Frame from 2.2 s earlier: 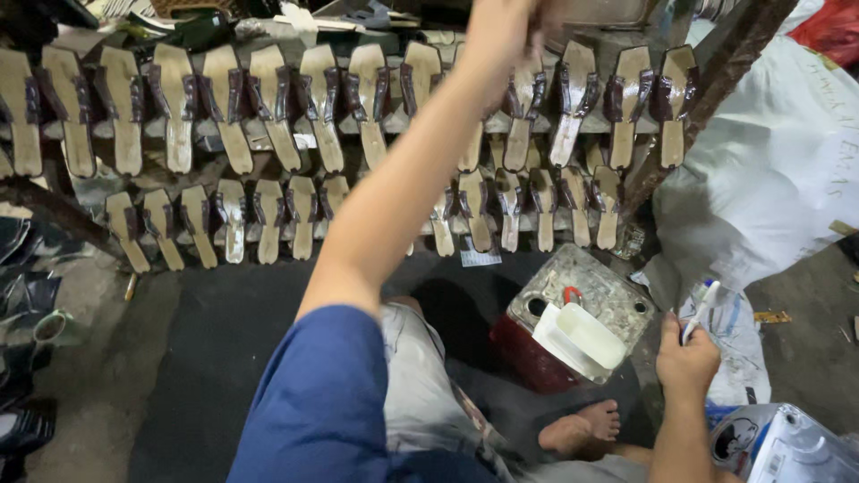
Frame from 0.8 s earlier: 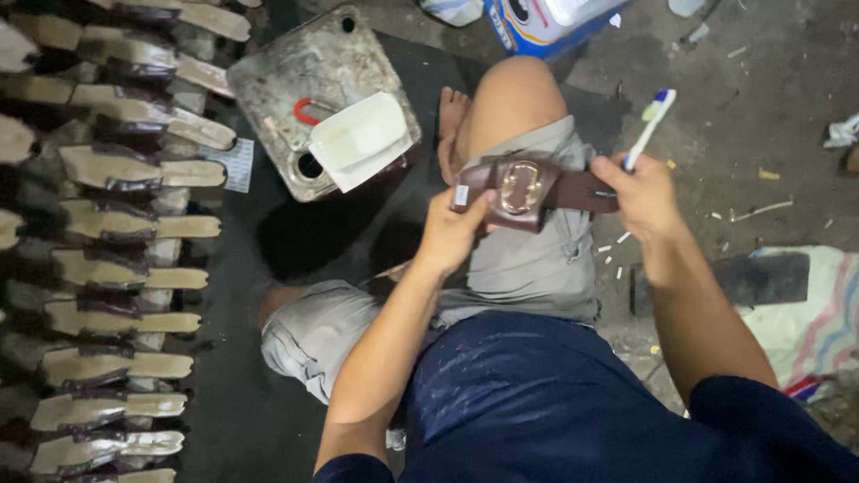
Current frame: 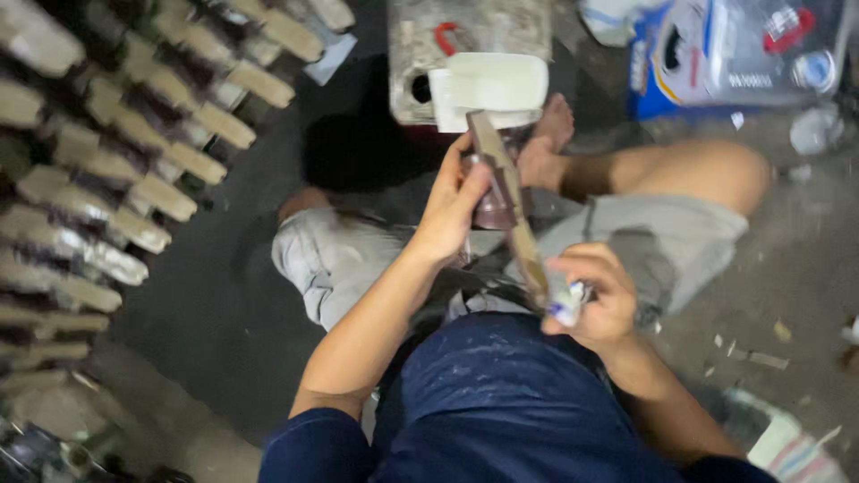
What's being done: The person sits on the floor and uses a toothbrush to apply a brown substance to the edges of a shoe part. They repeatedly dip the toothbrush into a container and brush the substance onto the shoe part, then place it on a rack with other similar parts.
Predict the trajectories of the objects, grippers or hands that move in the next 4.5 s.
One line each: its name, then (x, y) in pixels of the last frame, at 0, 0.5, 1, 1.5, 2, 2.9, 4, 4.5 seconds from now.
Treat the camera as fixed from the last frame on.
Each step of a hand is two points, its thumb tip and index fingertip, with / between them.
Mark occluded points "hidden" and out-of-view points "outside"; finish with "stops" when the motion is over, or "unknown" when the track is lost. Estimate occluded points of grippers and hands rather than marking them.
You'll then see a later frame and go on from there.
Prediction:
white and blue toothbrush: (573, 301) (515, 71) (545, 170) (501, 224) (503, 240) (507, 234) (524, 249) (548, 267)
brown sandal upper with tan insole: (509, 208) (413, 225) (416, 205) (426, 198) (433, 203) (452, 252) (463, 272) (471, 283)
left hand: (480, 168)/(478, 135) (412, 234)/(374, 192) (443, 237)/(381, 203) (459, 244)/(437, 238) (465, 258)/(435, 249) (475, 300)/(422, 228) (457, 320)/(432, 208) (444, 297)/(437, 203)
right hand: (542, 291)/(569, 249) (541, 83)/(535, 69) (565, 182)/(558, 167) (516, 235)/(514, 222) (516, 247)/(516, 235) (517, 239)/(520, 228) (536, 240)/(535, 232) (553, 253)/(558, 244)

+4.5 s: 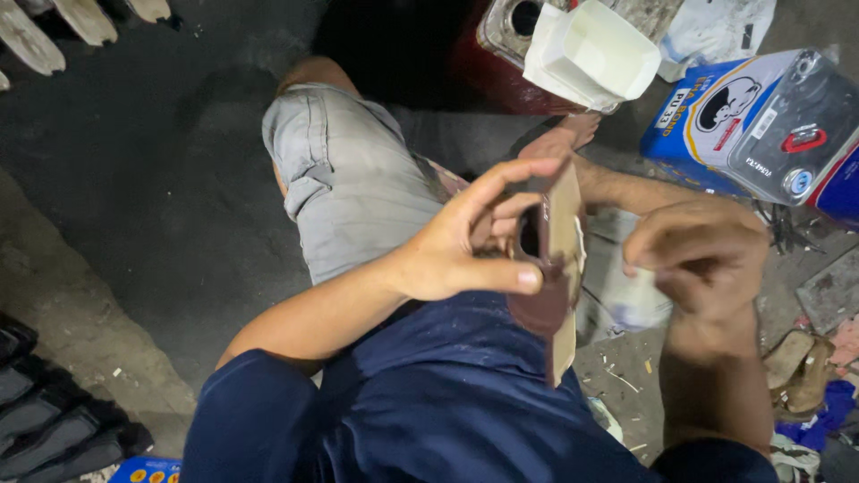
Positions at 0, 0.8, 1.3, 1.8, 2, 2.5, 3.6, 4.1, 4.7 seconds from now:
white and blue toothbrush: (631, 279) (569, 185) (645, 59) (618, 163) (575, 219) (583, 238) (612, 244) (610, 267) (598, 258)
brown sandal upper with tan insole: (558, 268) (496, 236) (501, 200) (501, 216) (520, 233) (534, 244) (546, 260) (555, 272) (545, 272)
left hand: (527, 273)/(546, 168) (457, 149)/(512, 135) (466, 151)/(510, 167) (477, 182)/(486, 132) (504, 214)/(505, 144) (519, 240)/(518, 159) (528, 296)/(529, 195) (532, 327)/(550, 227) (513, 322)/(526, 219)
right hand: (647, 269)/(650, 260) (585, 194)/(589, 186) (655, 65)/(658, 53) (630, 171)/(628, 163) (592, 219)/(592, 211) (603, 237)/(601, 228) (627, 244)/(635, 235) (633, 255)/(633, 248) (616, 250)/(625, 242)

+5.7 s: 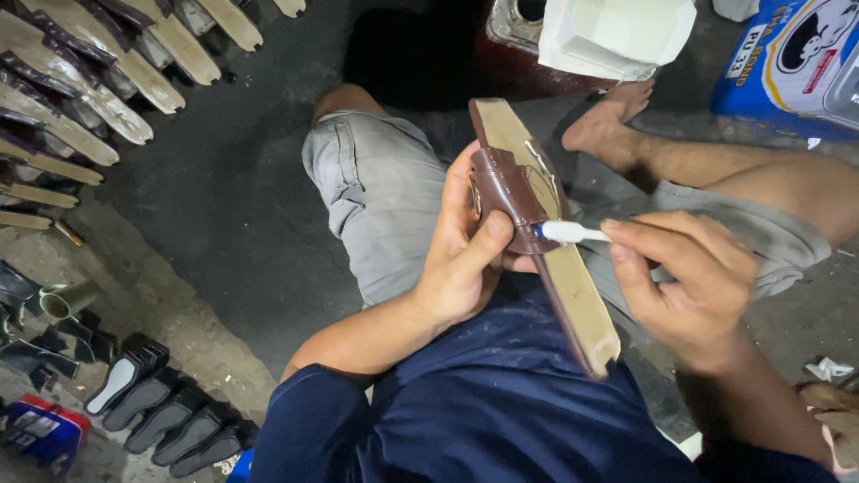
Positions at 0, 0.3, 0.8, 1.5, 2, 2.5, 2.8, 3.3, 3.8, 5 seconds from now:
white and blue toothbrush: (596, 235) (595, 218) (601, 241) (606, 253) (649, 25) (628, 183) (591, 220) (585, 219) (586, 242) (658, 7)
brown sandal upper with tan insole: (540, 228) (541, 227) (542, 232) (541, 232) (507, 200) (507, 196) (523, 201) (520, 205) (517, 205) (502, 147)
left hand: (502, 219)/(486, 143) (507, 210)/(486, 146) (508, 213)/(490, 144) (500, 213)/(486, 144) (475, 171)/(475, 132) (482, 175)/(463, 118) (504, 193)/(471, 119) (503, 194)/(466, 119) (496, 192)/(461, 113) (517, 177)/(469, 104)
right hand: (614, 238)/(614, 223) (611, 227)/(615, 217) (616, 233)/(624, 227) (626, 248)/(634, 238) (671, 34)/(671, 23) (638, 183)/(636, 167) (598, 224)/(597, 211) (598, 222)/(600, 212) (598, 236)/(606, 229) (674, 19)/(678, 9)

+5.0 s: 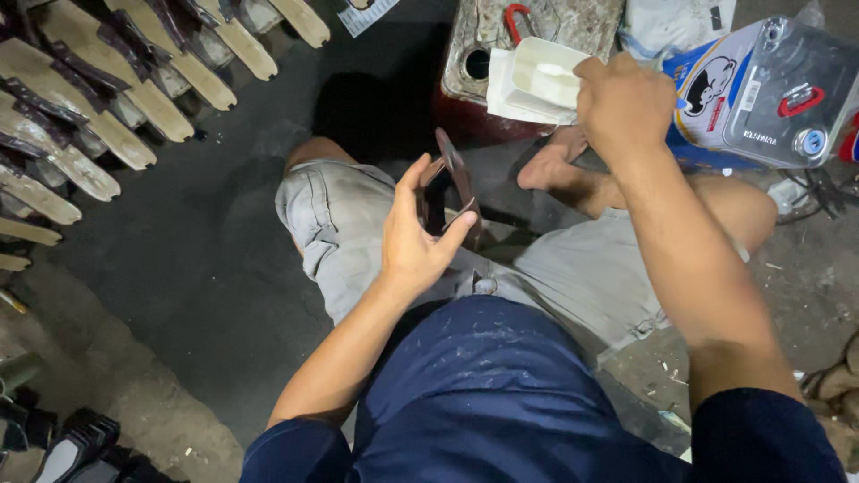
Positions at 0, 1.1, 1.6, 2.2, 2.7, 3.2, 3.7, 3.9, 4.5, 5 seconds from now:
white and blue toothbrush: (569, 74) (513, 250) (521, 264) (537, 229) (549, 186) (551, 193) (542, 231) (547, 240) (521, 260) (516, 276)
brown sandal upper with tan insole: (454, 192) (472, 216) (466, 209) (490, 211) (503, 246) (494, 254) (484, 251) (484, 255) (472, 222) (470, 213)
left hand: (470, 217)/(421, 157) (470, 221)/(464, 235) (469, 221)/(460, 218) (486, 248)/(472, 196) (484, 271)/(498, 218) (477, 273)/(496, 213) (463, 260)/(486, 198) (465, 262)/(487, 200) (453, 234)/(457, 173) (448, 222)/(446, 163)
right hand: (582, 83)/(584, 75) (523, 253)/(521, 244) (528, 267)/(530, 255) (546, 236)/(552, 225) (556, 197)/(564, 179) (563, 200)/(569, 186) (551, 230)/(558, 221) (555, 235)/(561, 227) (528, 257)/(533, 251) (531, 273)/(529, 263)

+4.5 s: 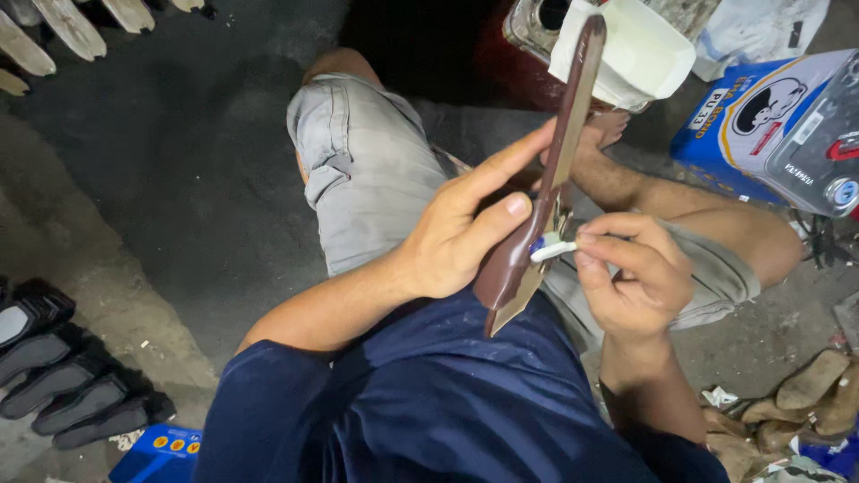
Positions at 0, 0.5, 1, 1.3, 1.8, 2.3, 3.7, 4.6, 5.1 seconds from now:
white and blue toothbrush: (570, 247) (561, 262) (563, 281) (563, 270) (678, 162) (684, 95) (786, 35) (808, 16) (789, 32)
brown sandal upper with tan insole: (545, 195) (542, 184) (543, 182) (546, 192) (563, 214) (584, 216) hidden hidden hidden
left hand: (522, 202)/(541, 134) (518, 187)/(529, 121) (521, 182)/(531, 119) (527, 191)/(540, 130) (528, 188)/(549, 132) (589, 252)/(553, 152) unknown
right hand: (578, 245)/(589, 240) (577, 262)/(579, 252) (573, 275)/(577, 273) (576, 267)/(581, 260) (646, 179)/(644, 163) (702, 147)/(632, 110) (714, 36)/(721, 60) (736, 25)/(748, 46) (720, 42)/(737, 55)

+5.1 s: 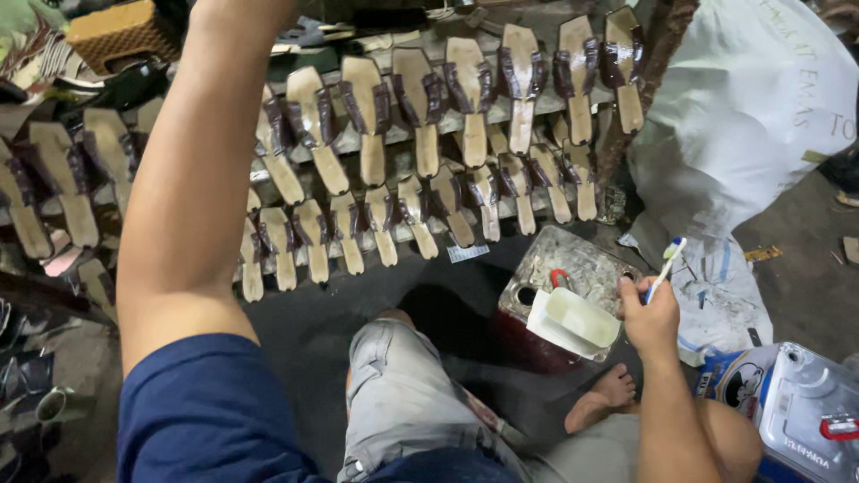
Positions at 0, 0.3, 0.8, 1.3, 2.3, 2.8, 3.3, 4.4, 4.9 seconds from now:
white and blue toothbrush: (663, 272) (678, 285) (578, 323) (583, 336) (544, 377) (531, 368) (532, 385) (536, 387) (536, 396)
brown sandal upper with tan insole: hidden hidden (500, 284) (501, 339) (492, 327) (489, 323) (491, 327) (500, 365) (500, 371)
right hand: (623, 276)/(640, 284) (638, 287)/(653, 297) (531, 332)/(550, 336) (576, 347)/(581, 341) (552, 383)/(555, 371) (536, 377)/(541, 366) (538, 391)/(542, 382) (542, 392)/(549, 383) (546, 397)/(552, 386)

